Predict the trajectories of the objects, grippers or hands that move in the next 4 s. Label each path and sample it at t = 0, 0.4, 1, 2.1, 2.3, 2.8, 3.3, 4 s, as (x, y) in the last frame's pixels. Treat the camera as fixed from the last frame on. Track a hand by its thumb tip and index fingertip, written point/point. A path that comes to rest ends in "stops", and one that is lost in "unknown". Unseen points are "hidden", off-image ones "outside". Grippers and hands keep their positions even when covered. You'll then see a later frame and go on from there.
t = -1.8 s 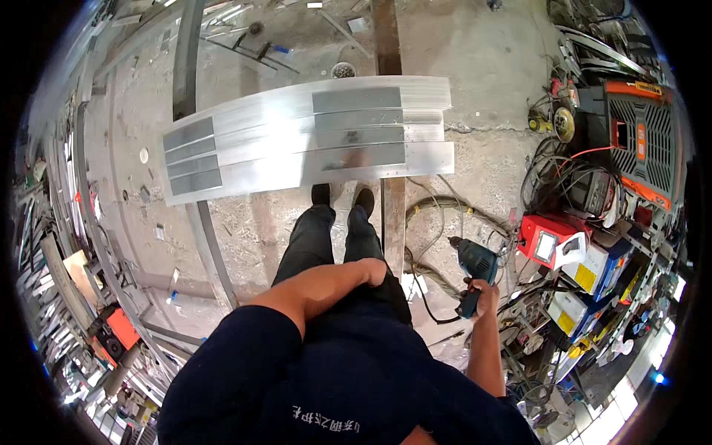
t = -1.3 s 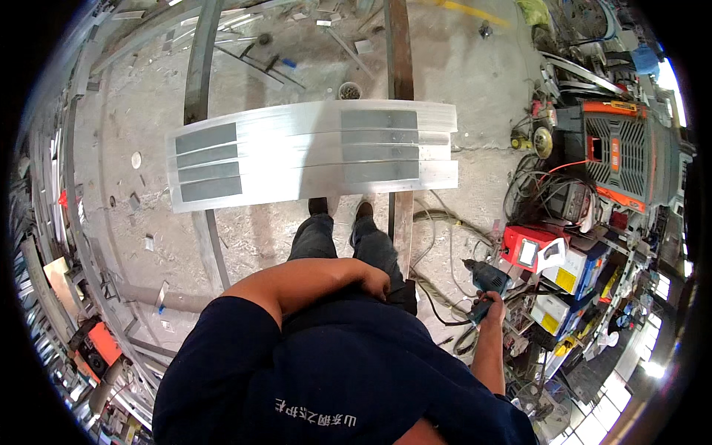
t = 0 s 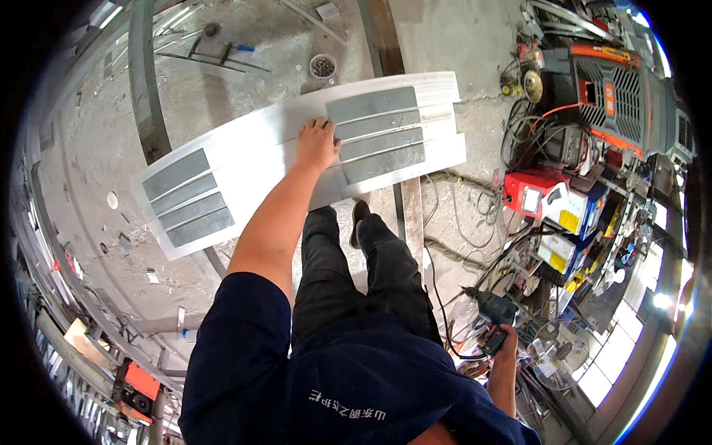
dark teal corded electric drill: (496, 310) (483, 321) (486, 308) (490, 304) (499, 303) (538, 275) (606, 122) (394, 211)
left hand: (339, 142)/(334, 126) (335, 142)/(332, 127) (334, 144)/(332, 127) (414, 307)/(410, 298) (417, 286)/(416, 282) (351, 218)/(350, 214) (326, 212)/(327, 210) (373, 181)/(393, 181)
right hand: (504, 326)/(498, 330) (491, 336)/(480, 337) (494, 323)/(484, 325) (496, 318)/(485, 319) (505, 315)/(498, 318) (539, 280)/(534, 283) (609, 168)/(612, 147) (424, 213)/(384, 197)

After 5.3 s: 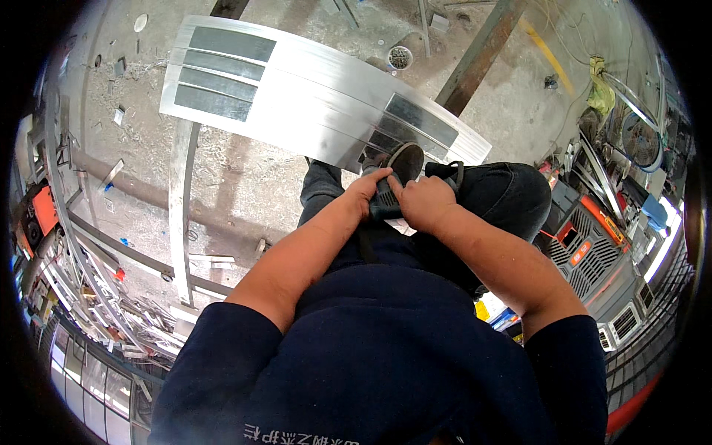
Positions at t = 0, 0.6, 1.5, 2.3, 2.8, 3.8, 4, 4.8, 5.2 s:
dark teal corded electric drill: (384, 198) (385, 196) (385, 196) (385, 197) (384, 195) (409, 180) (405, 178) stops
left hand: (390, 169)/(395, 180) (391, 167)/(395, 178) (391, 166)/(395, 179) (390, 166)/(395, 178) (386, 164)/(393, 178) (409, 150)/(408, 163) (406, 148)/(406, 161) stops
right hand: (410, 204)/(394, 178) (411, 204)/(396, 177) (412, 206)/(397, 176) (411, 204)/(397, 178) (409, 202)/(393, 174) (441, 193)/(417, 161) (440, 191)/(414, 157) (423, 190)/(414, 152) (426, 182)/(412, 153)

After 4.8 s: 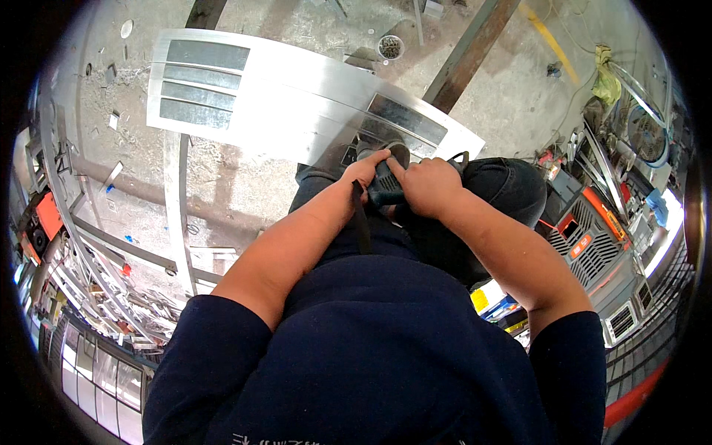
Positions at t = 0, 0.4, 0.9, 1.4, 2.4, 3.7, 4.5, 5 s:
dark teal corded electric drill: (384, 184) (382, 182) (381, 182) (381, 182) (381, 181) (384, 178) (403, 175) (495, 155)
left hand: (387, 150)/(395, 165) (384, 148)/(393, 162) (384, 150)/(392, 163) (383, 149)/(392, 162) (382, 147)/(393, 162) (382, 142)/(391, 160) (403, 138)/(407, 154) (426, 173)/(421, 187)
right hand: (403, 198)/(394, 158) (406, 191)/(392, 159) (401, 195)/(390, 159) (407, 187)/(395, 162) (405, 185)/(396, 161) (410, 183)/(393, 160) (437, 189)/(412, 153) (516, 207)/(520, 156)

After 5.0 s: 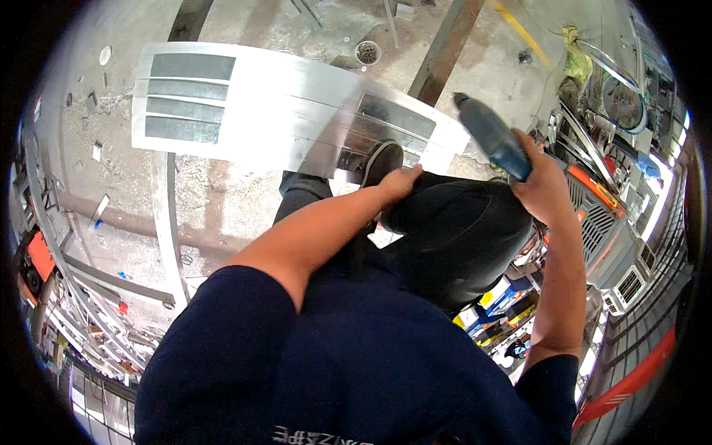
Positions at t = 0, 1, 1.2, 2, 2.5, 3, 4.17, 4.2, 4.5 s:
dark teal corded electric drill: (493, 136) (519, 106) (444, 118) (401, 163) (396, 162) stops
left hand: (424, 167)/(419, 182) (444, 165)/(438, 166) (386, 117)/(413, 146) (398, 134)/(400, 146) (394, 131)/(401, 144) stops
right hand: (520, 182)/(517, 133) (535, 148)/(534, 116) (493, 151)/(468, 104) (431, 169)/(405, 138) (422, 168)/(407, 136) (422, 164)/(406, 134) stops

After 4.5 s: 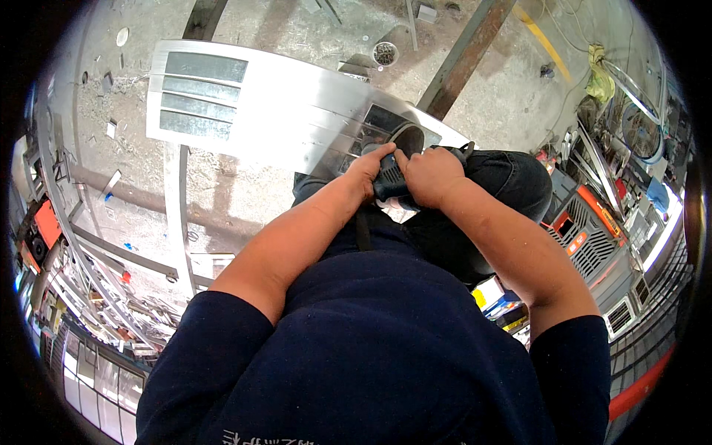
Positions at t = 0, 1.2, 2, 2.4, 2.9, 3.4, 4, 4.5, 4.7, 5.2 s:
dark teal corded electric drill: (388, 177) (389, 175) (411, 168) (410, 152) stops
left hand: (392, 143)/(398, 157) (392, 142)/(397, 154) (410, 135)/(413, 146) (407, 121)/(414, 131) (411, 121)/(413, 131) (406, 118)/(414, 128) stops
right hand: (414, 179)/(402, 152) (415, 178)/(404, 153) (444, 175)/(422, 147) (445, 157)/(420, 130) (446, 150)/(423, 123) (439, 141)/(425, 124) stops

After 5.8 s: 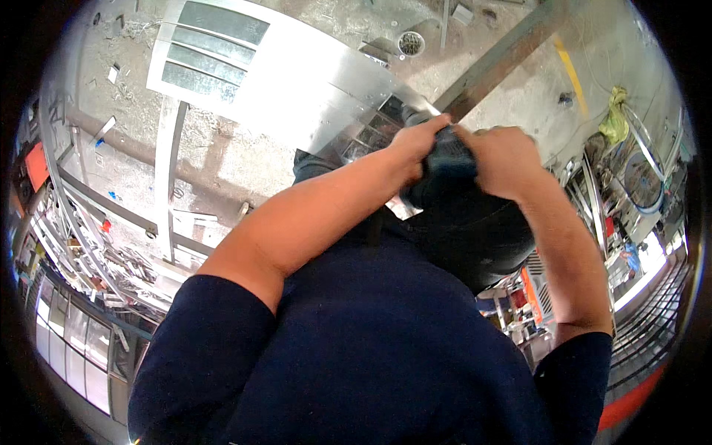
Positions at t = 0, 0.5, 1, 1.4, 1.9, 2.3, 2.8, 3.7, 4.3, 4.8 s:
dark teal corded electric drill: (448, 154) (526, 264) (375, 345) (354, 333) (317, 276) (299, 262) (264, 266) (329, 101) (314, 108) (314, 108)
left hand: (442, 114)/(448, 131) (262, 51)/(256, 62) (225, 77)/(219, 84) (254, 78)/(248, 79) (211, 106)/(212, 101) (165, 173)/(161, 169) (233, 250)/(245, 241) (155, 106)/(155, 101) (175, 81)/(173, 69) (173, 82)/(174, 68)
right hand: (488, 164)/(468, 131) (516, 279)/(528, 274) (368, 341)/(366, 341) (342, 339)/(341, 341) (308, 286)/(311, 285) (292, 272)/(296, 268) (241, 294)/(276, 276) (304, 111)/(330, 123) (268, 103)/(280, 101) (255, 100)/(258, 99)

